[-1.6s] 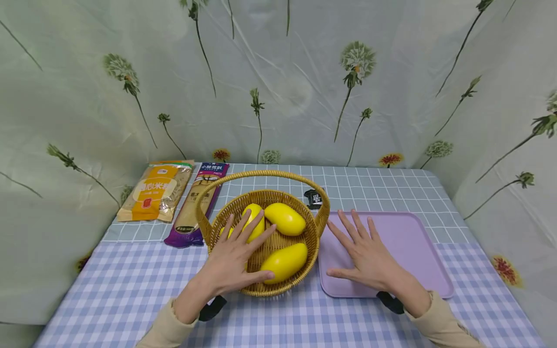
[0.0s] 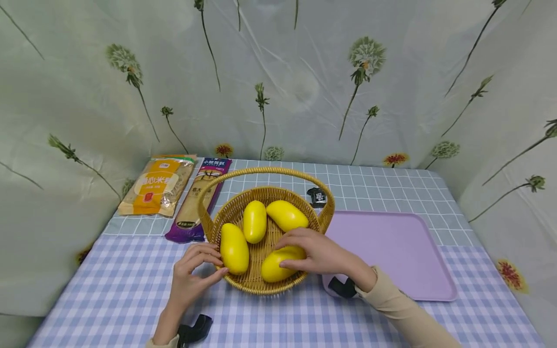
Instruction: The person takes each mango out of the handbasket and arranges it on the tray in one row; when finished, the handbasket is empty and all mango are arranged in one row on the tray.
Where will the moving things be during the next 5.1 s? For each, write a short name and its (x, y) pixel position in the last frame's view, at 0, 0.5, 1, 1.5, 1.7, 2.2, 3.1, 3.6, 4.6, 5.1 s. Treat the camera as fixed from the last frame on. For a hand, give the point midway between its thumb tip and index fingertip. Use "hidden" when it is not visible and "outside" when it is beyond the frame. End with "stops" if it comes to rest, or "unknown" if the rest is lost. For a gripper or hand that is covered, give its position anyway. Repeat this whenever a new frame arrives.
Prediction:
yellow mango: (283, 264) (280, 263) (281, 261) (278, 259) (277, 255) (275, 243) (308, 243) (339, 249) stops
right hand: (274, 259) (272, 260) (270, 257) (268, 254) (267, 250) (272, 237) (314, 236) (347, 241) stops

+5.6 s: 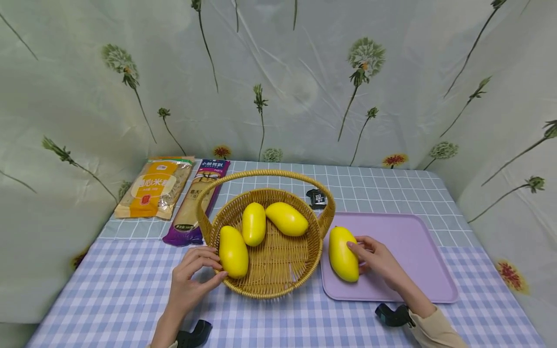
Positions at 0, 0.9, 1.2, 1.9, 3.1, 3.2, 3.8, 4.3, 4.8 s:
right hand: (348, 243) (353, 242) (358, 239) (343, 240) (265, 214) (266, 213) (269, 213) (274, 215) (275, 223)

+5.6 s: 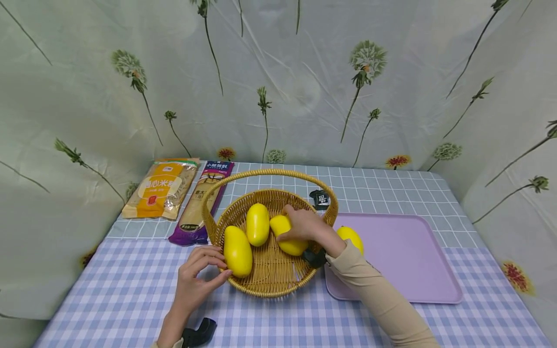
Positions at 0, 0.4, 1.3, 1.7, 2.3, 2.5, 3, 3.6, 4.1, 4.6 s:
yellow mango: (288, 235) (287, 233) (280, 232) (293, 239) (344, 246) (360, 241) (383, 234) (382, 248) (380, 250) (379, 252)
right hand: (277, 227) (276, 225) (273, 226) (288, 235) (345, 241) (362, 235) (386, 225) (382, 238) (380, 240) (378, 242)

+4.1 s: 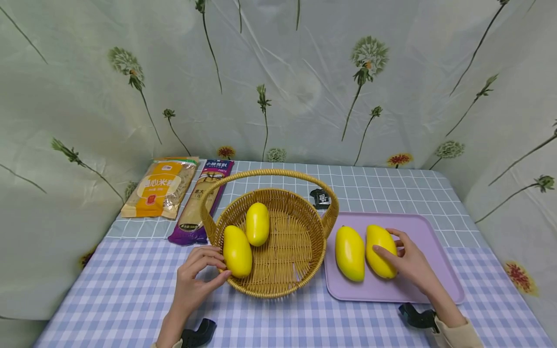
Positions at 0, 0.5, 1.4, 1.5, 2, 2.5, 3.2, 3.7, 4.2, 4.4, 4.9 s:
right hand: (381, 240) (379, 242) (386, 236) (383, 236) (346, 238) (297, 234) (257, 217) (256, 215) (254, 212) stops

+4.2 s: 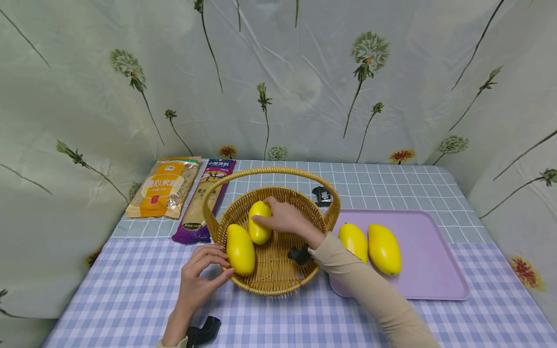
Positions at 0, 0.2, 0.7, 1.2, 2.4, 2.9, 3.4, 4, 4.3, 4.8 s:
yellow mango: (259, 222) (259, 222) (259, 224) (264, 227) (272, 222) (283, 234) (306, 249) (347, 256) (369, 249) (403, 236)
right hand: (256, 210) (256, 209) (253, 212) (254, 217) (265, 210) (279, 225) (302, 240) (345, 244) (371, 237) (406, 222)

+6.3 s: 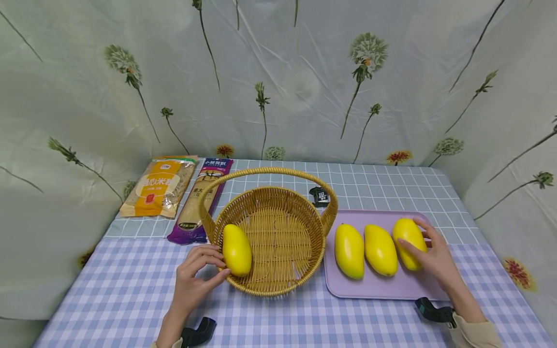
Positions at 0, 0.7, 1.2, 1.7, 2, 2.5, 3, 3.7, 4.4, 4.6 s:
right hand: (408, 231) (405, 234) (405, 234) (406, 230) (385, 232) (324, 240) (268, 233) (242, 243) (234, 240) (233, 239)

